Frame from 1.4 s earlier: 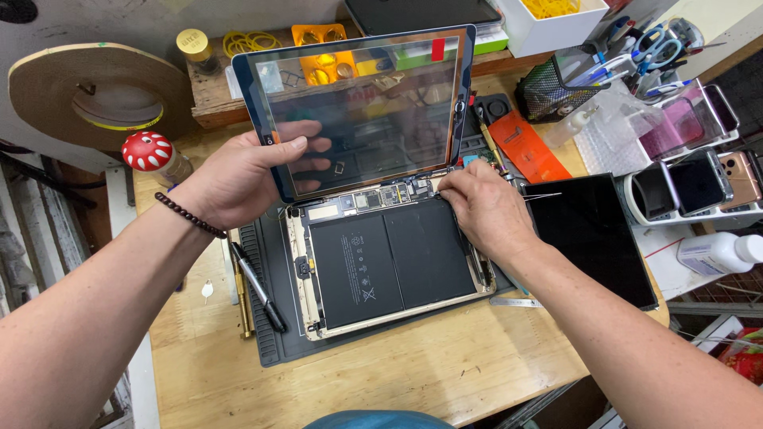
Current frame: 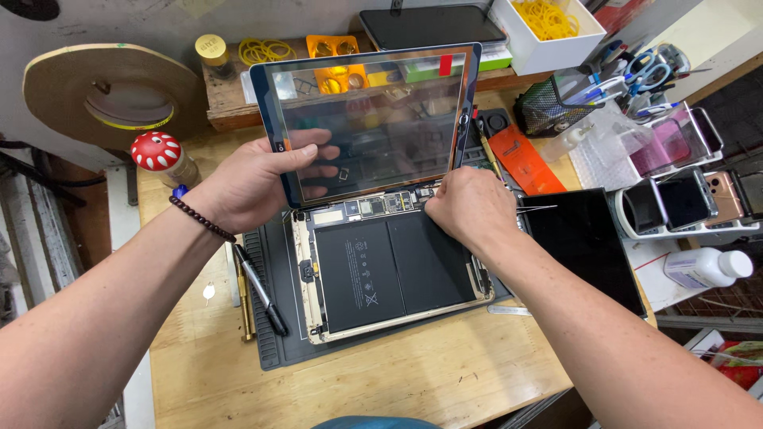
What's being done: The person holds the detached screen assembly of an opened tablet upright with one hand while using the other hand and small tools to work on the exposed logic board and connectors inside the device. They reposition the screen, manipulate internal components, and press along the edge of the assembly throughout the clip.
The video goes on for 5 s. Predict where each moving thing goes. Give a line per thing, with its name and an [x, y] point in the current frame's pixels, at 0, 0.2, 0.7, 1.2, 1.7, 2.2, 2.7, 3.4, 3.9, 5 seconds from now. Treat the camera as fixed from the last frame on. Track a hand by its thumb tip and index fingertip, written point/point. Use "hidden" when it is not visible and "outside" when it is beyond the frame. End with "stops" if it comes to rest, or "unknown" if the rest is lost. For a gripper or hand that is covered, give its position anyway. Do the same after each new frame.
tablet front glass panel: [370, 124] [371, 126] [369, 125] [363, 123] [360, 125] [364, 130] [365, 126] [356, 117] stops
left hand: [310, 149]/[328, 135] [313, 149]/[330, 135] [311, 151]/[325, 136] [310, 160]/[324, 147] [307, 160]/[322, 149] [310, 180]/[328, 171] [306, 169]/[325, 164] [305, 165]/[322, 159] [293, 166]/[304, 161] [292, 167]/[306, 153]
right hand: [440, 202]/[443, 199] [441, 200]/[451, 194] [458, 206]/[454, 192] [450, 201]/[447, 192] [481, 220]/[471, 229] [471, 245]/[446, 250] [468, 242]/[443, 243] [464, 230]/[439, 236] [461, 234]/[444, 239] [446, 143]/[441, 140]

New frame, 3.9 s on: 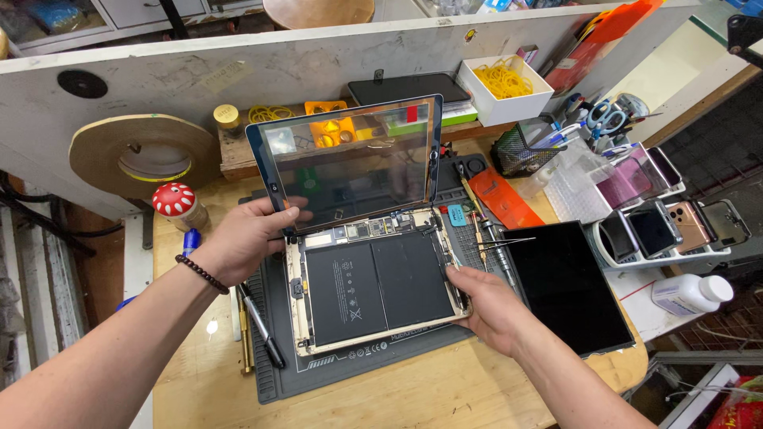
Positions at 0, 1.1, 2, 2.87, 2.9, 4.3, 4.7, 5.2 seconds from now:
opened tablet body with battery: [374, 280] [377, 301] stops
left hand: [294, 209]/[305, 204] [293, 210]/[306, 197] [296, 194]/[309, 186] [300, 203]/[314, 192] [300, 203]/[314, 192] [289, 199]/[304, 187] stops
right hand: [452, 268]/[437, 274] [434, 184]/[429, 182] [445, 187]/[441, 174] [464, 260]/[465, 243] [463, 257]/[463, 241] [442, 238]/[435, 230] [431, 253]/[425, 243] [430, 255]/[424, 245]

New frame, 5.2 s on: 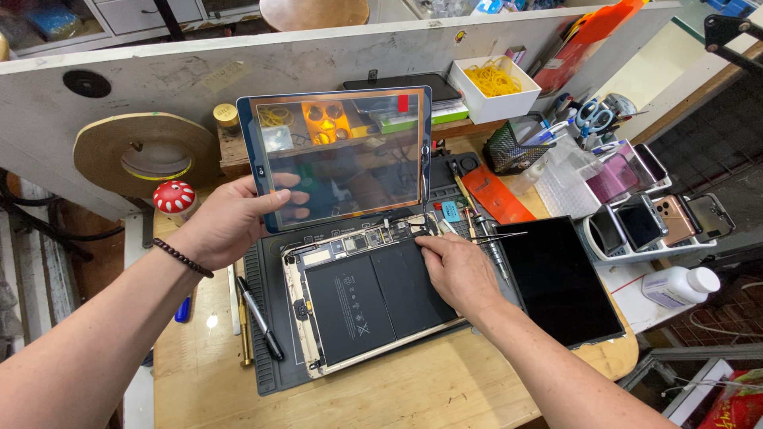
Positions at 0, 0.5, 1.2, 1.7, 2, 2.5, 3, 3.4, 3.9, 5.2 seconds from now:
tablet front glass panel: [339, 158] [341, 164] [349, 167] [351, 170] [354, 170] [353, 171] [346, 177] [349, 172] [353, 164] [371, 133]
left hand: [283, 193]/[297, 183] [285, 199]/[299, 189] [295, 201]/[309, 190] [297, 201]/[309, 192] [299, 201]/[313, 193] [297, 204]/[312, 194] [289, 207]/[304, 199] [292, 203]/[307, 193] [299, 198]/[312, 188] [291, 165]/[312, 154]
right hand: [426, 251]/[420, 241] [426, 252]/[420, 242] [424, 246]/[417, 231] [422, 248]/[404, 231] [422, 248]/[404, 231] [425, 246]/[404, 230] [423, 252]/[404, 235] [421, 251]/[403, 234] [430, 242]/[416, 222] [443, 218]/[438, 197]

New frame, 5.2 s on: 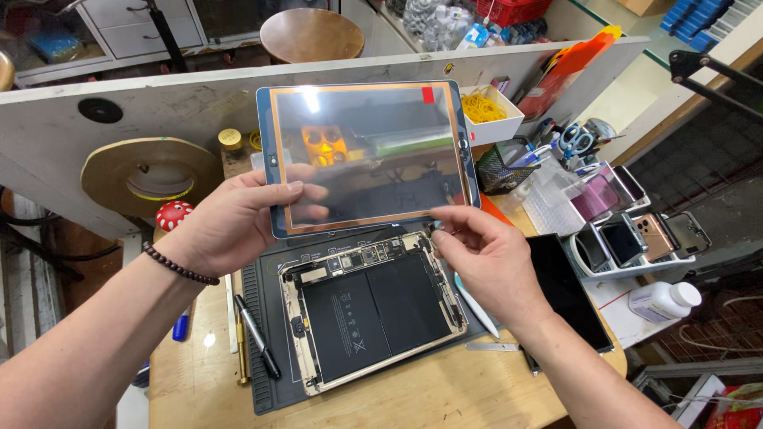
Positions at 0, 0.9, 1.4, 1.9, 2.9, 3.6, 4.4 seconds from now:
tablet front glass panel: [367, 156] [359, 160] [347, 189] stops
left hand: [291, 186]/[311, 176] [292, 179]/[307, 175] [289, 223]/[303, 212] [294, 229]/[308, 218] stops
right hand: [437, 236]/[431, 216] [449, 207]/[436, 197] [436, 263]/[429, 256] [423, 264]/[415, 248] [419, 264]/[413, 245] [421, 267]/[403, 248] [421, 269]/[398, 250]

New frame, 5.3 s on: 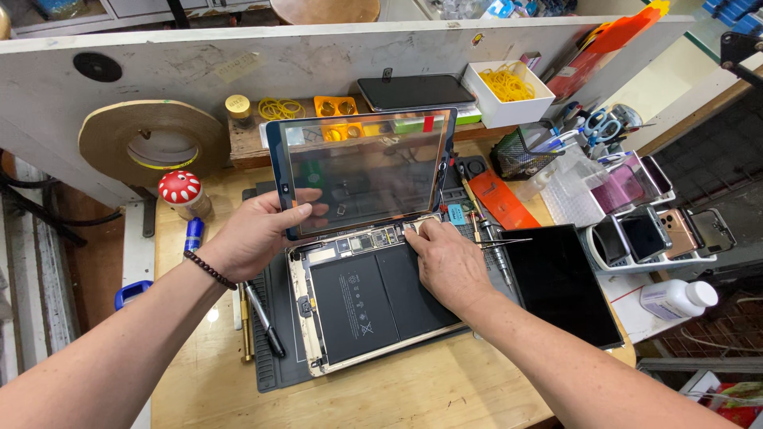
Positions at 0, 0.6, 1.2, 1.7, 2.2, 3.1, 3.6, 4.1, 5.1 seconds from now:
right hand: [421, 249]/[407, 233] [428, 256]/[410, 232] [426, 253]/[408, 234] [430, 245]/[421, 223] [432, 240]/[421, 222] [430, 242]/[419, 225] [426, 252]/[410, 234] stops

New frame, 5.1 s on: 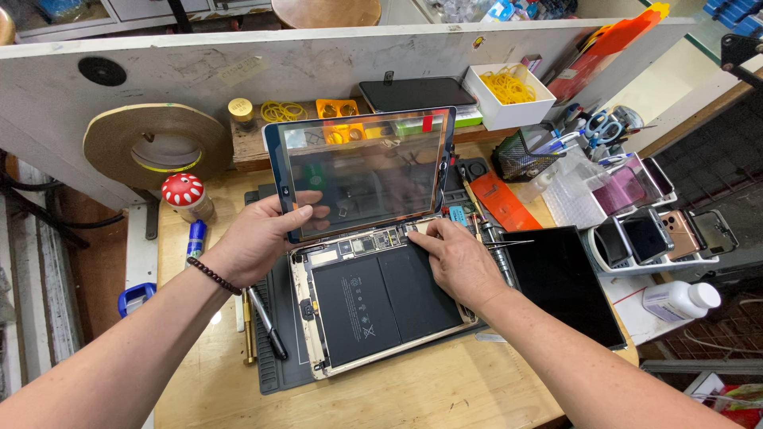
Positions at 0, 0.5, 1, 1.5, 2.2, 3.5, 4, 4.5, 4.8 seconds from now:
tablet front glass panel: [361, 174] [360, 173] [359, 173] [357, 173] [357, 173] [358, 171] [355, 156] [368, 163] [356, 162]
right hand: [435, 254]/[413, 235] [431, 247]/[413, 231] [433, 251]/[413, 232] [431, 254]/[411, 233] [431, 254]/[411, 235] [423, 247]/[411, 232] [457, 215]/[457, 211] [469, 188]/[448, 193] [455, 209]/[457, 200]

